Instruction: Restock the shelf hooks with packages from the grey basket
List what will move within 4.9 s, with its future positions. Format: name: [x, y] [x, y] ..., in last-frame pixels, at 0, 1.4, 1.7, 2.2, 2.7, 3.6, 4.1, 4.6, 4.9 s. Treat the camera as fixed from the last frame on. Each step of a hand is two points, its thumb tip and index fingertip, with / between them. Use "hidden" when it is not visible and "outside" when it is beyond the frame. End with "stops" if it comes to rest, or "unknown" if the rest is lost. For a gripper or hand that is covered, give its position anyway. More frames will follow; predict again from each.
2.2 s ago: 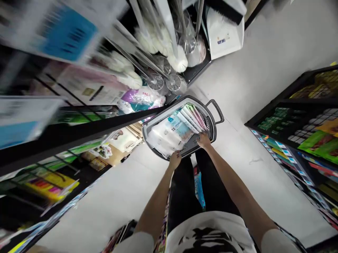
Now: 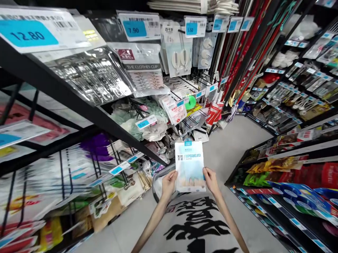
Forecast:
left hand: [177, 172]/[177, 170] [170, 175]/[169, 168] [171, 176]/[169, 169] [170, 176]/[168, 168] [171, 176]/[168, 168] [172, 177]/[169, 168] [172, 177]/[168, 168] [176, 179]/[172, 170] [186, 187]/[181, 173]
right hand: [203, 169]/[207, 178] [202, 168]/[200, 164] [202, 169]/[200, 165] [201, 169]/[199, 166] [201, 169]/[199, 165] [201, 170]/[199, 166] [201, 171]/[201, 168] [203, 171]/[202, 177] [205, 170]/[204, 175]

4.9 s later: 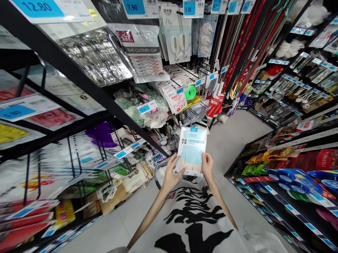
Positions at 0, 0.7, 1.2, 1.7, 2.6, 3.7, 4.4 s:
blue and white latex glove package: [192, 150] [174, 152] [183, 153] [185, 154] [186, 153] [188, 154] [189, 156]
left hand: [185, 168]/[180, 156] [182, 170]/[180, 161] [177, 165]/[176, 159] [180, 167]/[177, 160] [181, 167]/[177, 160] [181, 168]/[178, 161] [188, 177]/[194, 173]
right hand: [204, 153]/[203, 159] [185, 161]/[184, 159] [194, 156]/[193, 154] [190, 159]/[192, 154] [187, 162]/[193, 153] [188, 162]/[194, 155] [195, 158]/[193, 156]

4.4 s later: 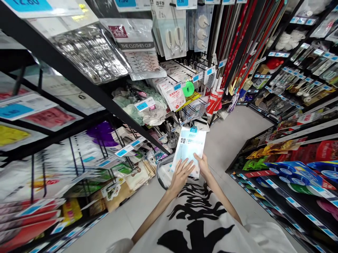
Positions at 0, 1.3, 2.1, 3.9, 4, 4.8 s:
blue and white latex glove package: [189, 152] [189, 149] [180, 157] [171, 157] stops
left hand: [189, 172]/[194, 168] [193, 169]/[194, 161] [174, 161]/[173, 157] unknown

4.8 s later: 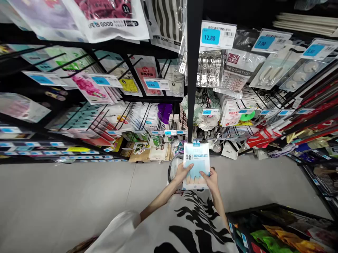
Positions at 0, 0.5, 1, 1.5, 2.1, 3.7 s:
blue and white latex glove package: [196, 166] [202, 165] [200, 167] [198, 170] [198, 174] [123, 163]
left hand: [194, 164]/[193, 162] [199, 174]/[197, 169] [197, 175]/[195, 170] [196, 177]/[195, 172] [194, 181]/[194, 174] [118, 167]/[125, 162]
right hand: [201, 172]/[202, 168] [206, 171]/[207, 170] [202, 177]/[204, 173] [202, 179]/[203, 176] [199, 179]/[202, 175] [122, 163]/[132, 160]

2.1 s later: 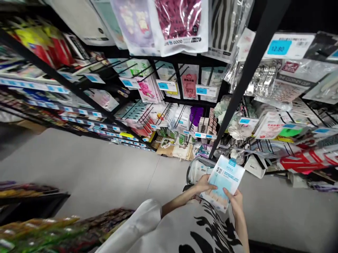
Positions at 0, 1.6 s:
blue and white latex glove package: [223, 183] [160, 155]
left hand: [218, 190]/[218, 182] [157, 158]/[161, 154]
right hand: [224, 189]/[226, 185] [161, 155]/[167, 154]

